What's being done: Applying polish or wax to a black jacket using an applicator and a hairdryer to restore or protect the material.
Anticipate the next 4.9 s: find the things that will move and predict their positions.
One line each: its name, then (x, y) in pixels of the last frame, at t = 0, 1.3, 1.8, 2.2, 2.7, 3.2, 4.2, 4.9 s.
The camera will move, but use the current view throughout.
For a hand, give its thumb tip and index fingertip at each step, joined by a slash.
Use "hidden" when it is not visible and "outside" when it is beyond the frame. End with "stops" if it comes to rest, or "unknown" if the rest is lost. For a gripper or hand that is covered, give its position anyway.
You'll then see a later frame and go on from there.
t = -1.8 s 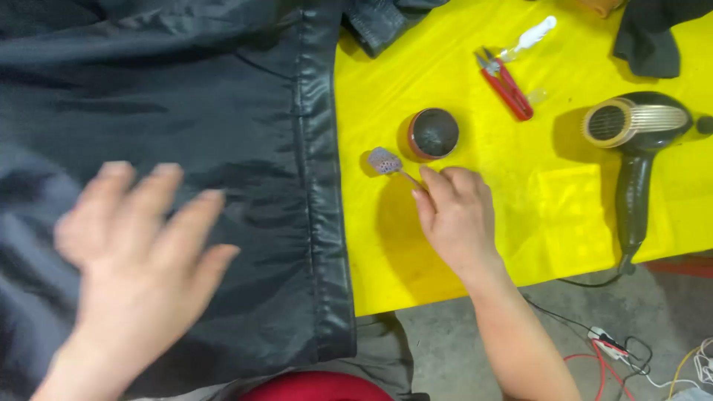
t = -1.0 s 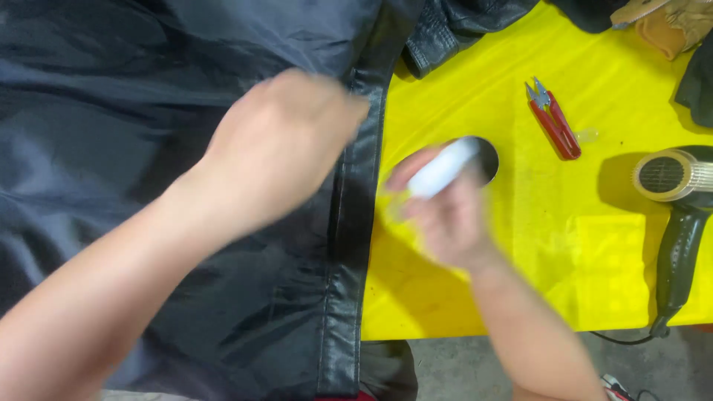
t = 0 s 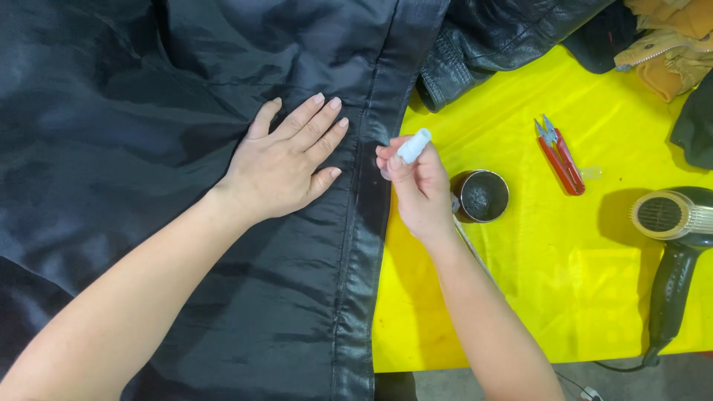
small white-topped spray bottle: (408, 151) (377, 137) (383, 128) (377, 144) (373, 178) (368, 190) (371, 171) (375, 113)
right hand: (392, 159)/(390, 146) (367, 138)/(371, 115) (371, 127)/(378, 103) (366, 144)/(369, 119) (362, 181)/(367, 158) (358, 190)/(359, 169) (366, 182)/(367, 153) (370, 119)/(371, 96)

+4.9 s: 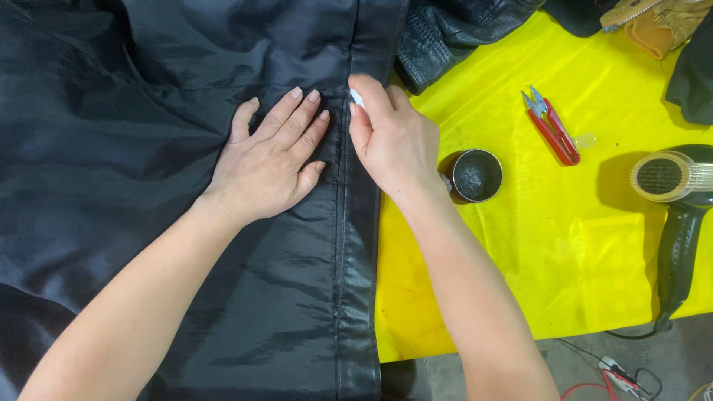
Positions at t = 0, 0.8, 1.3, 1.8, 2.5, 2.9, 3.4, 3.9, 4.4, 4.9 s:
small white-topped spray bottle: (358, 99) (347, 156) (358, 203) (356, 216) (356, 217) (354, 222) (349, 156) (543, 94) (557, 101) (562, 94)
right hand: (355, 106)/(352, 82) (349, 162)/(347, 145) (357, 207)/(355, 191) (350, 221)/(350, 203) (354, 219)/(350, 204) (347, 228)/(348, 206) (347, 159)/(345, 143) (538, 87)/(567, 75) (546, 93)/(574, 81) (541, 96)/(580, 66)

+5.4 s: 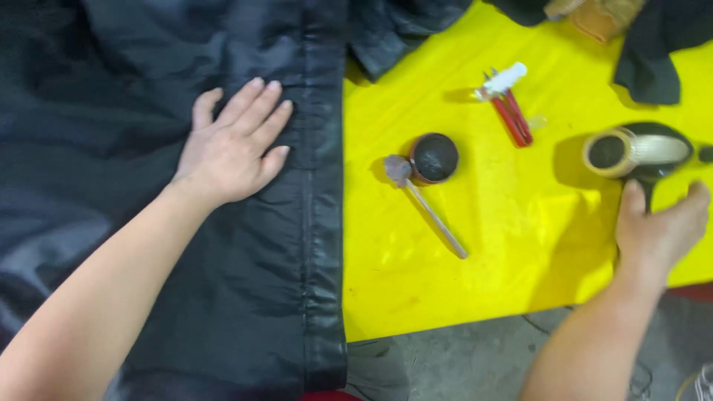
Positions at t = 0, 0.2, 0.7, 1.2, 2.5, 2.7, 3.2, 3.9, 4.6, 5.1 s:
black and gold hair dryer: (639, 159) (633, 161) (664, 152) (515, 219) (515, 213) (515, 153) (508, 121) (466, 179) (474, 165) (466, 168)
left hand: (284, 148)/(288, 105) (287, 149)/(289, 105) (292, 150)/(292, 104) (297, 152)/(300, 109) (294, 149)/(299, 108) (296, 150)/(300, 109) (295, 150)/(300, 109) (313, 208)/(295, 146) (310, 204)/(294, 146) (310, 203)/(295, 144)
right hand: (635, 184)/(702, 184) (610, 197)/(646, 201) (681, 249)/(651, 249) (535, 281)/(504, 276) (542, 244)/(513, 251) (548, 222)/(513, 211) (538, 195)/(510, 201) (497, 240)/(470, 227) (485, 226)/(463, 235) (483, 227)/(456, 240)

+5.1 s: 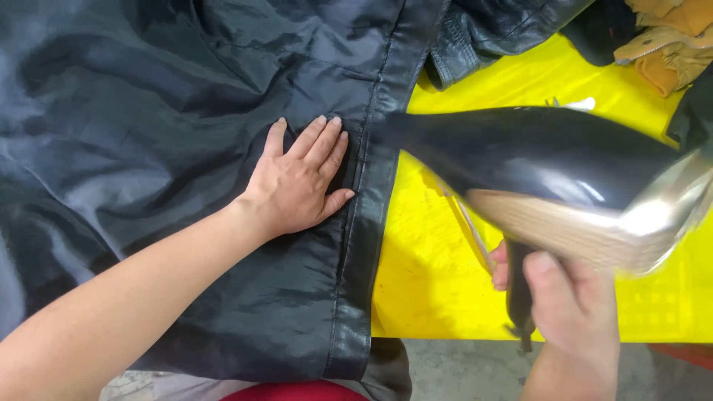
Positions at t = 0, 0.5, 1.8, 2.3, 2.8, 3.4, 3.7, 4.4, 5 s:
wool dauber with wooden handle: (466, 216) (466, 216) (466, 216) (466, 216) (466, 216) (466, 216) (500, 224) (564, 210) (562, 210)
black and gold hair dryer: (551, 187) (562, 207) (572, 213) (703, 239) (682, 228) (694, 233) stops
left hand: (356, 195)/(351, 136) (355, 194)/(348, 136) (357, 197)/(353, 137) (353, 191)/(346, 138) (354, 193)/(351, 134) (349, 244)/(359, 199) (333, 237)/(340, 190) stops
right hand: (539, 250)/(503, 258) (554, 272)/(517, 264) (556, 289)/(538, 228) (710, 277)/(683, 276) (675, 262)/(698, 285) (514, 231)/(526, 219) (473, 229)/(474, 220) (541, 218)/(537, 205) (545, 218)/(535, 207)

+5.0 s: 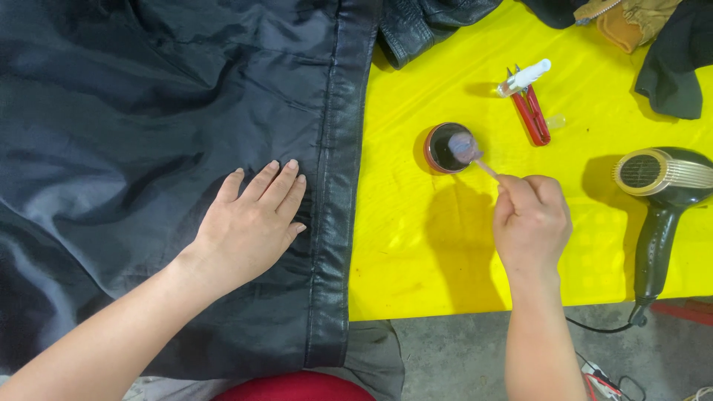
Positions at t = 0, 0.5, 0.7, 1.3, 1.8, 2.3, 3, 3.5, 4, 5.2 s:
wool dauber with wooden handle: (488, 169) (483, 166) (481, 169) (476, 167) (474, 172) (352, 200) (353, 182) (345, 185) (356, 170) (345, 233)
left hand: (301, 224)/(304, 179) (301, 227)/(304, 181) (301, 227)/(303, 180) (301, 228)/(304, 181) (300, 233)/(303, 186) (300, 258)/(305, 207) (301, 255)/(303, 206) (303, 252)/(304, 206) (294, 259)/(315, 224) (320, 312)/(319, 255)
right hand: (512, 188)/(501, 178) (503, 183)/(495, 175) (503, 184)/(493, 176) (493, 185)/(488, 175) (495, 188)/(489, 181) (378, 205)/(367, 198) (382, 185)/(368, 181) (371, 187)/(357, 181) (374, 185)/(368, 175) (374, 231)/(364, 226)

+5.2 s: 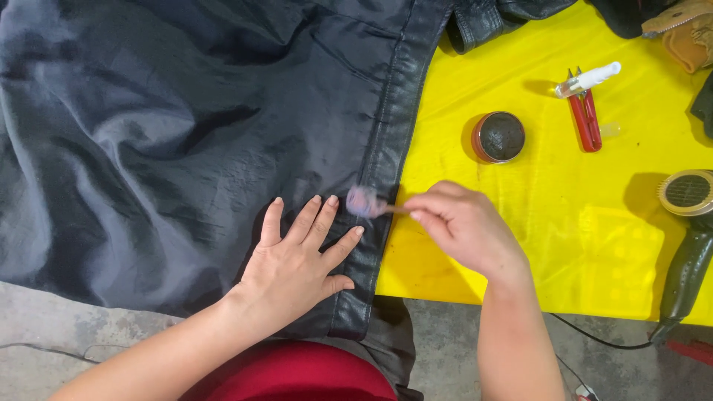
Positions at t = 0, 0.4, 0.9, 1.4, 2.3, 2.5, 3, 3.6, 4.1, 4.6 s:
wool dauber with wooden handle: (392, 208) (471, 146) (399, 153) (396, 159) (534, 163) (520, 169) (421, 191) (400, 170) (393, 175) (395, 188)
left hand: (352, 284)/(359, 228) (353, 282)/(359, 227) (353, 246)/(354, 201) (355, 223)/(350, 168) (352, 245)/(346, 169) (352, 245)/(346, 169) (352, 237)/(348, 159) stops
right hand: (417, 212)/(406, 207) (479, 158)/(478, 153) (396, 171)/(391, 170) (393, 169)/(384, 170) (546, 179)/(539, 171) (533, 182)/(526, 176) (439, 203)/(432, 194) (418, 176)/(411, 170) (410, 184)/(402, 175) (413, 196)/(405, 187)

